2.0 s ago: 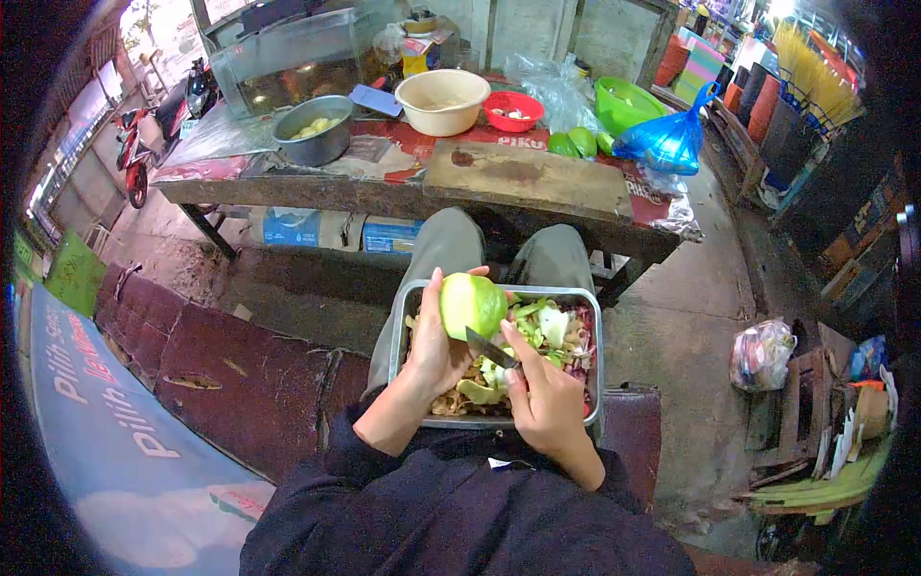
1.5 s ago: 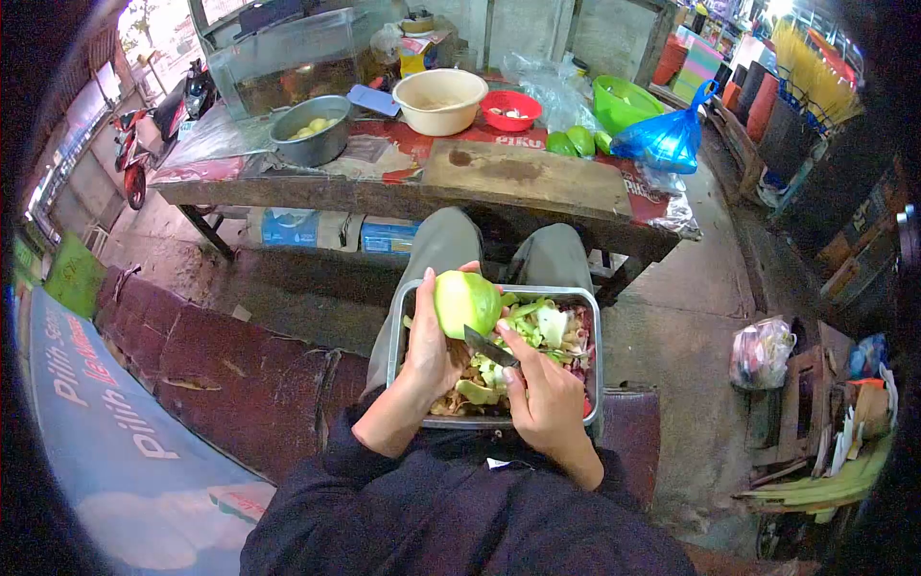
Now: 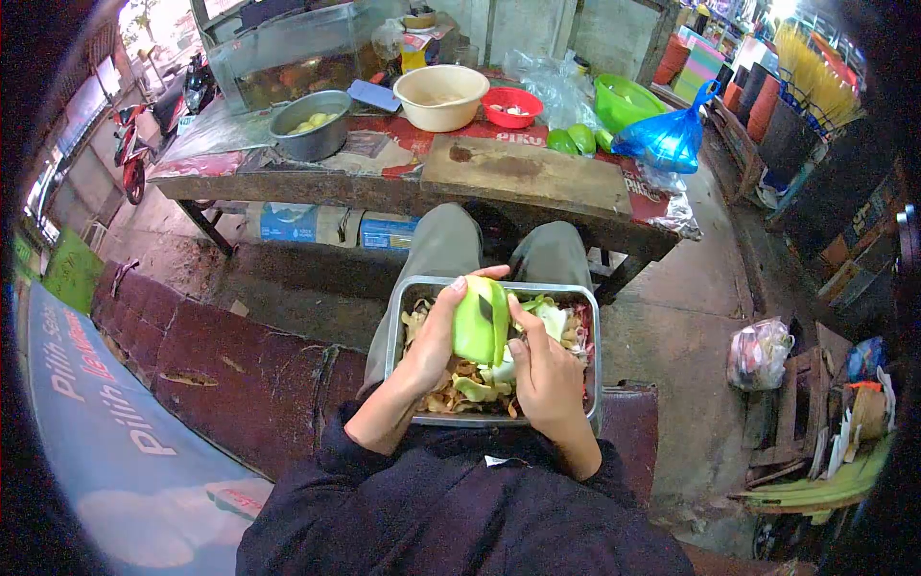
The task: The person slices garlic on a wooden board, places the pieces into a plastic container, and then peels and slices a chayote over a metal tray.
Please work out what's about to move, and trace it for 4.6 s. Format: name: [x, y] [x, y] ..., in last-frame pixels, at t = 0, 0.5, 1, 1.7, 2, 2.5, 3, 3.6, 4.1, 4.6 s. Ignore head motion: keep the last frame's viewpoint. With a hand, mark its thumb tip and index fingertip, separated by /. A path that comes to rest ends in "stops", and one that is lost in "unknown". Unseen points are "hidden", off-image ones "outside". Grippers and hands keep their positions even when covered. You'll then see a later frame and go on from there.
green chayote: [479, 320] [468, 300] [469, 310] [473, 318] [483, 328] [476, 308] [497, 326] [488, 338] [494, 336] [497, 330]
red-handled knife: [501, 323] [534, 304] [502, 332] [503, 328] [509, 305] [507, 323] [519, 308] [519, 319] [539, 329] [605, 318]
left hand: [458, 274]/[501, 273] [431, 262]/[487, 262] [437, 265]/[490, 265] [448, 272]/[501, 277] [465, 287]/[506, 294] [442, 270]/[486, 277] [478, 295]/[508, 296] [476, 306]/[505, 316] [488, 315]/[508, 320] [479, 325]/[516, 305]
right hand: [516, 339]/[514, 303] [542, 327]/[547, 285] [512, 348]/[511, 296] [512, 342]/[511, 303] [520, 329]/[521, 299] [520, 343]/[528, 291] [534, 336]/[533, 297] [536, 339]/[528, 313] [537, 336]/[525, 320] [599, 334]/[601, 298]

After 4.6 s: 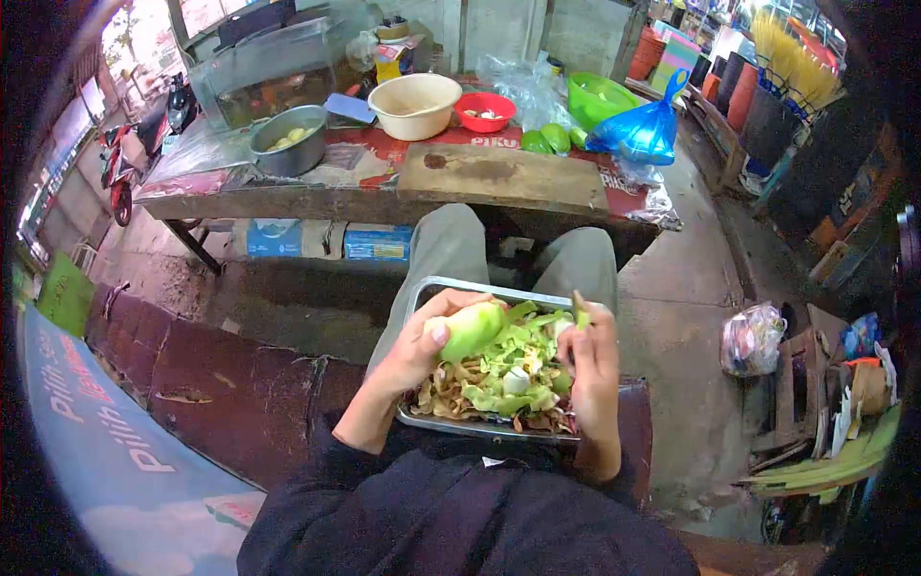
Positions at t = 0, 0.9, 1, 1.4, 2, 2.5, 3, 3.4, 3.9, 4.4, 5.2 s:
green chayote: [471, 330] [462, 344] [471, 349] [468, 320] [479, 332] [452, 301] [458, 307] [462, 309] [462, 315] [464, 321] [458, 326]
red-handled knife: [580, 312] [496, 340] [508, 330] [496, 339] [534, 295] [481, 349] [473, 347] [473, 338] [479, 331] [490, 324] [484, 324]
left hand: [449, 324]/[490, 305] [483, 376]/[482, 317] [489, 380]/[489, 322] [463, 337]/[477, 281] [473, 341]/[497, 295] [405, 274]/[456, 266] [420, 280]/[468, 282] [432, 284]/[469, 283] [431, 285]/[466, 278] [442, 287]/[478, 280] [438, 290]/[474, 278]
right hand: [574, 329]/[574, 292] [506, 361]/[502, 314] [515, 349]/[512, 303] [504, 365]/[511, 314] [542, 323]/[551, 280] [498, 369]/[499, 316] [489, 370]/[481, 323] [494, 362]/[483, 324] [493, 356]/[492, 316] [502, 346]/[504, 317] [503, 347]/[499, 311]

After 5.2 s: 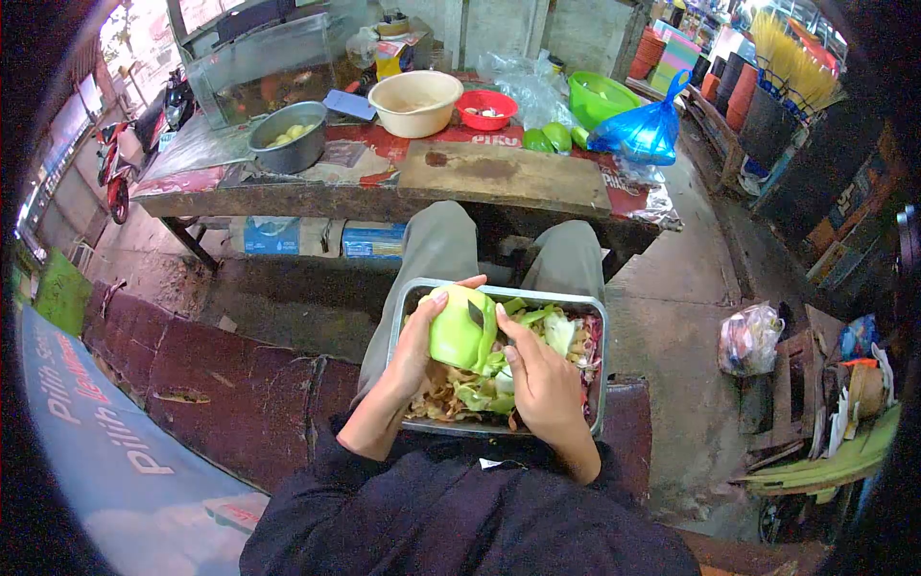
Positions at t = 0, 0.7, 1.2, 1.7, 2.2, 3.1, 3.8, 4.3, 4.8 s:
green chayote: [462, 327] [462, 336] [463, 324] [466, 334] [471, 347] [464, 302] [464, 298] [476, 307] [479, 310]
red-handled knife: [489, 325] [495, 330] [488, 317] [498, 317] [509, 336] [471, 351] [475, 334] [485, 324] [495, 324]
left hand: [443, 291]/[478, 279] [454, 306]/[485, 286] [450, 296]/[468, 293] [468, 314]/[471, 301] [469, 332]/[476, 313] [434, 277]/[468, 284] [457, 283]/[466, 277] [465, 290]/[472, 283] [469, 300]/[467, 285]
right hand: [508, 348]/[504, 312] [509, 353]/[505, 314] [513, 351]/[507, 309] [519, 351]/[517, 313] [516, 353]/[504, 315] [490, 373]/[484, 324] [494, 359]/[490, 318] [501, 350]/[504, 309] [509, 346]/[524, 298]

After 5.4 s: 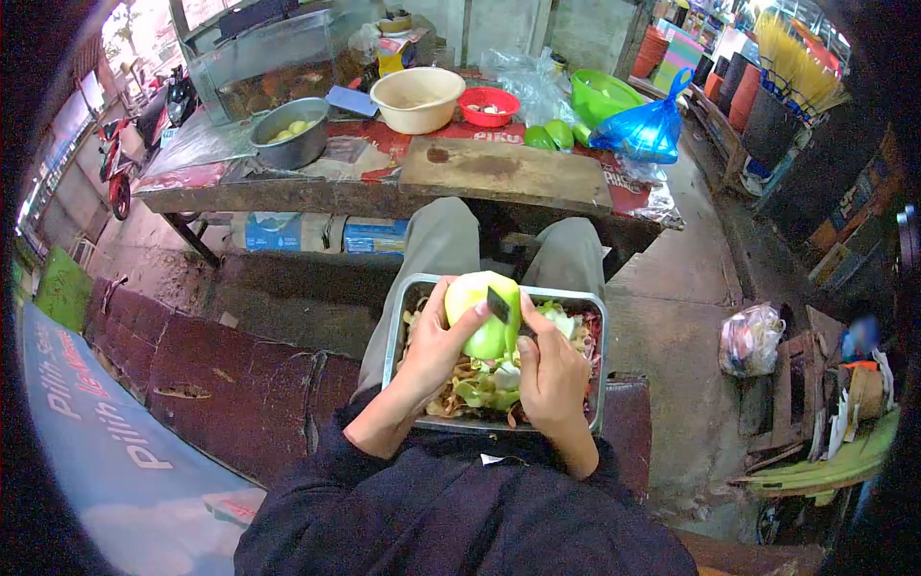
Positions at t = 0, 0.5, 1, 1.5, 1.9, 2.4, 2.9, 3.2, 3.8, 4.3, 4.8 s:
green chayote: [482, 312] [487, 319] [473, 328] [469, 336] [461, 337] [474, 345] [469, 343] [466, 345] [460, 345] [476, 340] [474, 328]
red-handled knife: [507, 314] [507, 313] [484, 327] [483, 329] [480, 340] [491, 319] [505, 337] [503, 339] [477, 349] [483, 327] [468, 341]
left hand: [481, 297]/[476, 285] [465, 285]/[484, 283] [455, 284]/[467, 293] [456, 285]/[467, 297] [456, 284]/[469, 298] [469, 290]/[482, 308] [471, 286]/[485, 309] [470, 291]/[482, 314] [457, 291]/[494, 276] [460, 283]/[495, 276] [461, 286]/[507, 296]
right hand: [521, 338]/[526, 295] [528, 340]/[527, 303] [501, 355]/[504, 307] [506, 357]/[501, 315] [501, 363]/[492, 322] [513, 344]/[496, 321] [519, 345]/[504, 330] [517, 347]/[502, 331] [495, 373]/[479, 324] [501, 351]/[495, 316] [486, 361]/[482, 319]

